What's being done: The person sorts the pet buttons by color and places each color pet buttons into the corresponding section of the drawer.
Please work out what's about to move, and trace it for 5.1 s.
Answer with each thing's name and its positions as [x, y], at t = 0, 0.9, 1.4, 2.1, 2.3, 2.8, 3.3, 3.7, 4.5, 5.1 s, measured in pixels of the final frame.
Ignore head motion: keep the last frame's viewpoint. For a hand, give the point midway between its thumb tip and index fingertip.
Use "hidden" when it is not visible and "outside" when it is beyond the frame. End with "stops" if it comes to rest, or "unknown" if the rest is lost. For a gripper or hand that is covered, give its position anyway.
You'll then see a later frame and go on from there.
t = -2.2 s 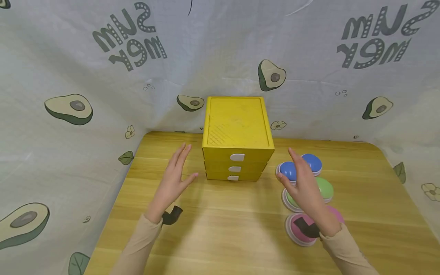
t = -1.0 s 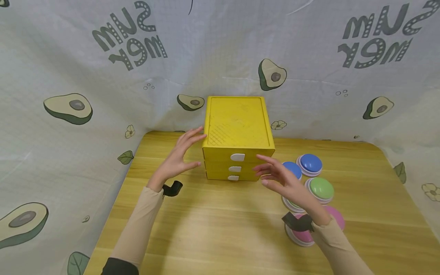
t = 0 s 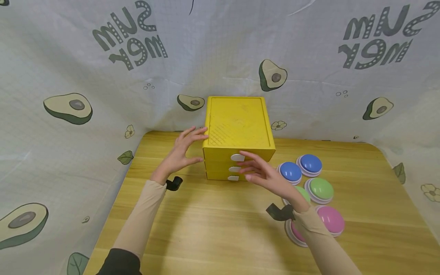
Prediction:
yellow drawer with white handle: [239, 156] [238, 157] [239, 163] [241, 172] [241, 173] stops
right hand: [251, 166] [251, 169] [253, 181] [256, 202] [256, 203] [256, 206] [256, 208] [256, 209] [298, 207] [322, 214]

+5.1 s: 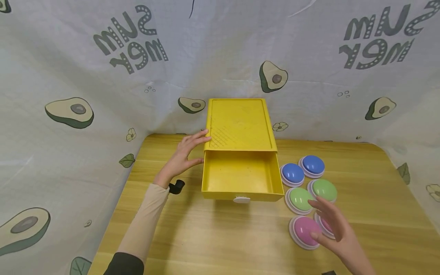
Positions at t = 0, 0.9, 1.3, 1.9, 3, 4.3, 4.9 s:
pink pet button: [305, 231] [305, 231] [306, 232] [306, 232] [316, 189] [237, 167] [225, 170]
right hand: [325, 217] [320, 231] [319, 232] [318, 230] [331, 188] [245, 164] [232, 168]

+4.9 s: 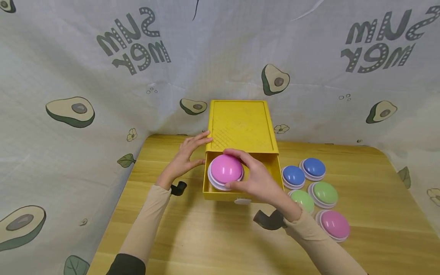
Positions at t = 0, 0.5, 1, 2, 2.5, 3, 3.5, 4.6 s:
pink pet button: [225, 172] [225, 175] [224, 183] stops
right hand: [232, 169] [232, 173] [232, 173] [288, 169] [319, 175] [334, 178] [354, 193] [363, 220]

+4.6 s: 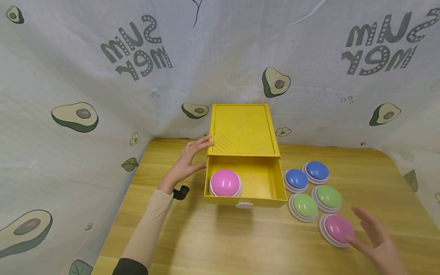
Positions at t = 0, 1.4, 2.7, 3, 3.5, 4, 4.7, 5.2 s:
pink pet button: [337, 230] [338, 230] [349, 213] [350, 208] [343, 197] [331, 189] [299, 176] [278, 174]
right hand: [363, 223] [350, 227] [364, 212] [366, 207] [360, 195] [348, 185] [314, 175] [291, 170]

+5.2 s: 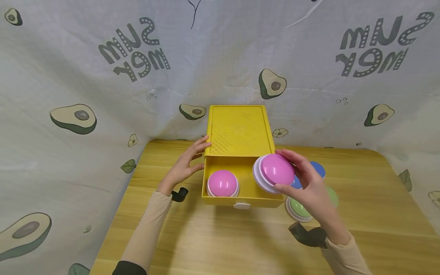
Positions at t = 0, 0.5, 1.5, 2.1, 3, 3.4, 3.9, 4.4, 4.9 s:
pink pet button: [274, 173] [262, 176] [260, 177] [259, 179] [257, 183] stops
right hand: [287, 169] [274, 171] [269, 173] [265, 177] [277, 176] [275, 197] [265, 219] [255, 223] [254, 216]

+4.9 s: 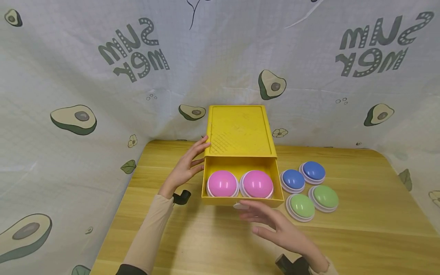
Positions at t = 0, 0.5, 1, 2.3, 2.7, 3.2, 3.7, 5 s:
yellow drawer with white handle: [242, 183] [242, 180] [241, 175] [240, 165] stops
right hand: [254, 216] [254, 209] [253, 197] [250, 173] [249, 172] [250, 173] [253, 181] [246, 182]

